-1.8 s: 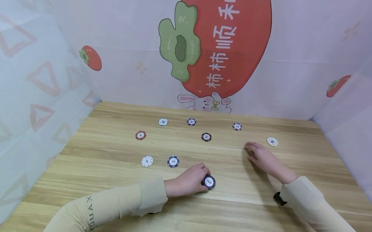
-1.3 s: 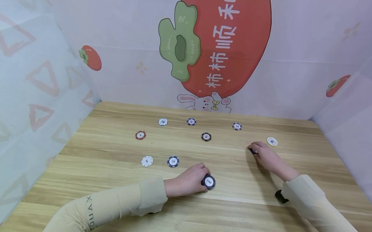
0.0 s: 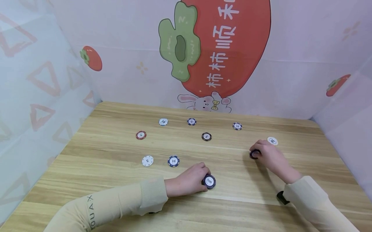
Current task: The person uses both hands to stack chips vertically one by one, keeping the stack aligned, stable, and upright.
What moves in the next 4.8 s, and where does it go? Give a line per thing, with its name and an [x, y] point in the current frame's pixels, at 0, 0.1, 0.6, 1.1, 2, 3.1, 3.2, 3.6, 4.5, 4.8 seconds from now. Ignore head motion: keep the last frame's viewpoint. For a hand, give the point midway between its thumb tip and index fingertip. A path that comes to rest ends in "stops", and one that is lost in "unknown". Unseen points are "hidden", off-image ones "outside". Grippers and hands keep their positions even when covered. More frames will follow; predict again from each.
dark purple 500 poker chip: [255, 154] [255, 155] [252, 157] [246, 160] [238, 168] [223, 174] [221, 175] [219, 177] [212, 180] [210, 181]
right hand: [251, 153] [251, 153] [249, 158] [242, 160] [237, 164] [222, 171] [221, 172] [218, 174] [213, 178] [211, 178]

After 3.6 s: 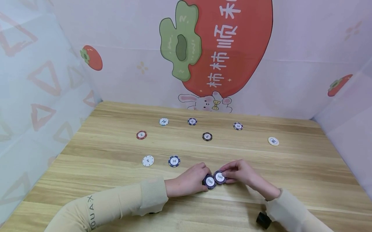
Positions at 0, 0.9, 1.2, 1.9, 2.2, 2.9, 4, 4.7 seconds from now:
dark purple 500 poker chip: [220, 177] [213, 180] stops
right hand: [219, 174] [214, 178] [212, 178] [212, 175] [215, 173] [225, 163] [250, 147] [261, 142]

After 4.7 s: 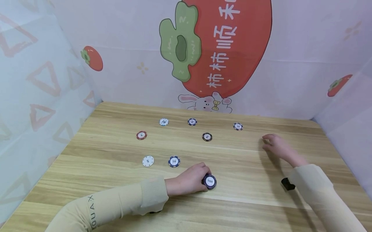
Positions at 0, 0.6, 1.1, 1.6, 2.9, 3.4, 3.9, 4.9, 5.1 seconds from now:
white 50 poker chip: [273, 141] [272, 141] [272, 142] [273, 143] [267, 143] [262, 152] [255, 154] [248, 158] [246, 159]
right hand: [261, 142] [267, 141] [268, 143] [269, 143] [264, 143] [259, 150] [253, 151] [246, 155] [244, 157]

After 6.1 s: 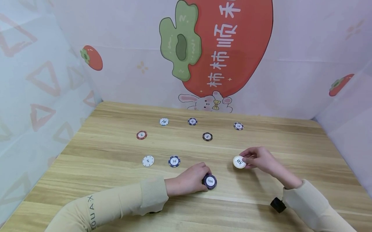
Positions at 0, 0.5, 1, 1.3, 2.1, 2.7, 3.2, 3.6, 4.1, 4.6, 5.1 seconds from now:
white 50 poker chip: [239, 162] [234, 163] [229, 166] [224, 167] [218, 175] [215, 179] [212, 180] stops
right hand: [239, 160] [235, 161] [229, 163] [223, 165] [217, 173] [214, 176] [211, 178] [210, 179] [209, 179] [214, 165] [219, 151]

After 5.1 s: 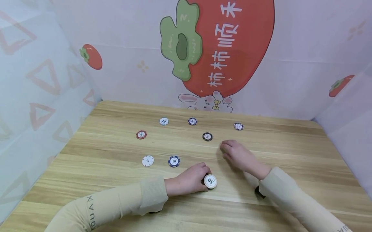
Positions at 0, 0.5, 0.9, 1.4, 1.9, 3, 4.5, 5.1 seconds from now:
blue and white 10 poker chip: [238, 126] [238, 126] [238, 127] [237, 128] [236, 128] [236, 133] [231, 154] [228, 160]
right hand: [219, 151] [225, 137] [228, 130] [231, 127] [233, 127] [233, 132] [227, 151] [225, 155]

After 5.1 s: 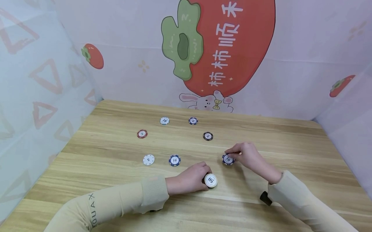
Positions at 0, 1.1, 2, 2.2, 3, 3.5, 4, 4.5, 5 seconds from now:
blue and white 10 poker chip: [228, 159] [219, 172] [214, 178] [213, 179] stops
left hand: [207, 184] [207, 184] [207, 184] [207, 184] [207, 184] [207, 184] [200, 178] [189, 164] [177, 159]
right hand: [225, 155] [217, 169] [213, 175] [212, 176] [211, 177] [209, 180] [209, 184] stops

